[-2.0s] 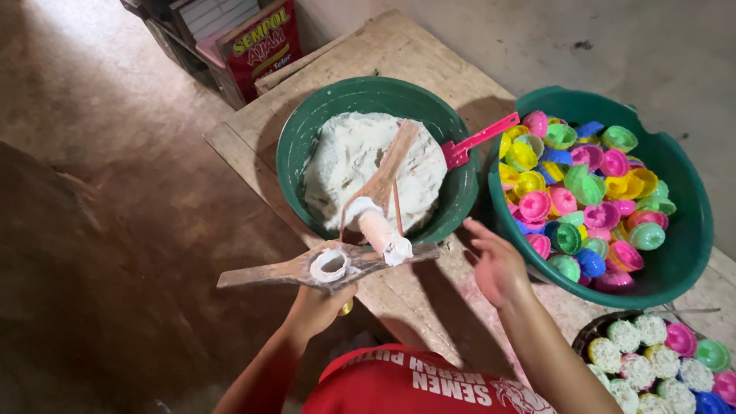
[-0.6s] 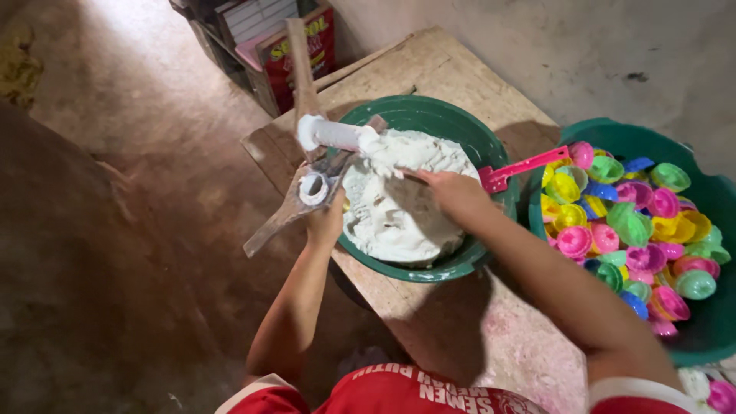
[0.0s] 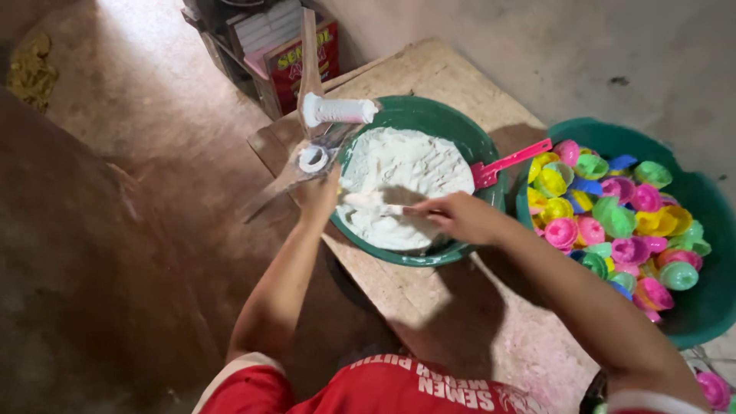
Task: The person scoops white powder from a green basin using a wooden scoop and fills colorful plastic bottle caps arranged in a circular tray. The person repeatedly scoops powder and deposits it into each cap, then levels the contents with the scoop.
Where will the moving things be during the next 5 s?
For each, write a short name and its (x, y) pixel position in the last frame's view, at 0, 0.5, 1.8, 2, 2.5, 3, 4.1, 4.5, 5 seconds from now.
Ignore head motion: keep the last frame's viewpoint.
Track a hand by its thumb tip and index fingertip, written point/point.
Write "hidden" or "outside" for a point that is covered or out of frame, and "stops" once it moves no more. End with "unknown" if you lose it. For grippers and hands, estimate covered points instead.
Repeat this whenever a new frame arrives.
wooden dough press with brass barrel: (313, 144) (398, 222) (387, 180) (401, 183) (423, 208) (357, 156) outside outside outside
thin wooden spatula: (403, 209) (451, 204) (444, 233) (441, 231) (506, 240) (527, 193) (717, 337) hidden hidden
left hand: (335, 165)/(319, 146) (406, 238)/(401, 202) (387, 186)/(383, 156) (403, 192)/(396, 167) (428, 229)/(435, 191) (369, 185)/(373, 176) outside outside outside
right hand: (433, 221)/(413, 210) (474, 220)/(444, 206) (460, 258)/(454, 233) (450, 254)/(448, 228) (463, 243)/(457, 229) (488, 193)/(484, 161) outside outside outside

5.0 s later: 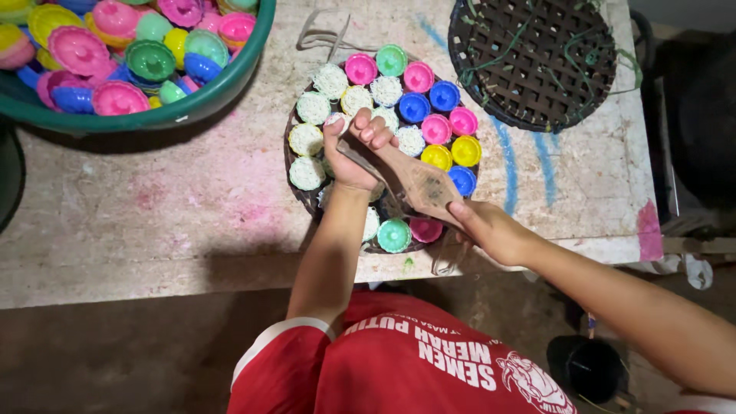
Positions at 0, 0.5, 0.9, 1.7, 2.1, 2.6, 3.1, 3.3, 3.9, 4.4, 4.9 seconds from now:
wooden dough press with brass barrel: (420, 190) (422, 184) (424, 178) (458, 170) (425, 213) (413, 206) (409, 211) (404, 203) (407, 204) (416, 193) (480, 195)
left hand: (338, 120)/(357, 129) (347, 120)/(366, 124) (345, 108)/(369, 112) (379, 216)/(385, 190) (327, 140)/(361, 155) (322, 160)/(342, 171) (315, 161)/(337, 172) (310, 150)/(333, 164) (319, 143)/(340, 159) (363, 178)/(377, 187) (368, 230)/(380, 222)
right hand: (457, 203)/(454, 229) (459, 197)/(458, 223) (462, 191)/(466, 225) (496, 198)/(473, 221) (468, 208)/(466, 250) (450, 213)/(458, 224) (443, 216)/(449, 231) (438, 210)/(444, 218) (448, 209)/(452, 223) (463, 205)/(462, 228) (515, 215)/(467, 240)

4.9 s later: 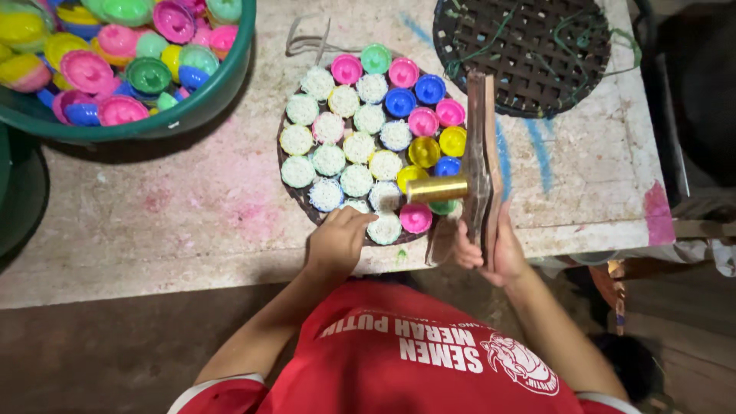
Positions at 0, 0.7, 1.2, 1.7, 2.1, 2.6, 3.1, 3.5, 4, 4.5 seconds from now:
wooden dough press with brass barrel: (474, 184) (472, 193) (487, 194) (490, 194) (492, 194) (417, 207) (180, 408) outside outside outside
left hand: (362, 225)/(374, 217) (437, 254)/(437, 216) (480, 262)/(478, 253) (428, 235)/(427, 238) (335, 253)/(332, 240) (349, 286)/(313, 187) (220, 402)/(241, 372) outside outside outside
right hand: (510, 202)/(463, 231) (472, 223)/(460, 270) (488, 216)/(452, 251) (497, 218)/(468, 267) (490, 216)/(474, 267) (473, 241)/(425, 245) outside/(216, 376) outside outside outside

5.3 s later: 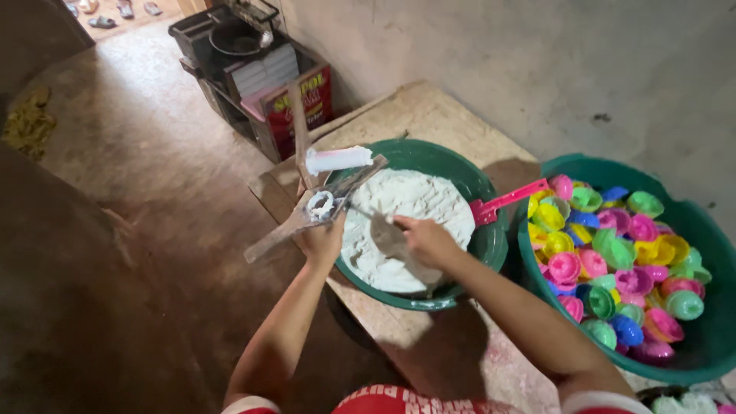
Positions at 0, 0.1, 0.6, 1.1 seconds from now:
wooden dough press with brass barrel: (319, 192) (320, 190) (319, 190) (351, 209)
thin wooden spatula: (385, 219) (412, 202) (384, 213) (443, 232)
left hand: (342, 205)/(331, 198) (340, 204)/(328, 199) (343, 206)/(331, 196) (374, 216)/(351, 183)
right hand: (403, 240)/(393, 217) (421, 212)/(410, 199) (393, 240)/(384, 217) (467, 240)/(443, 250)

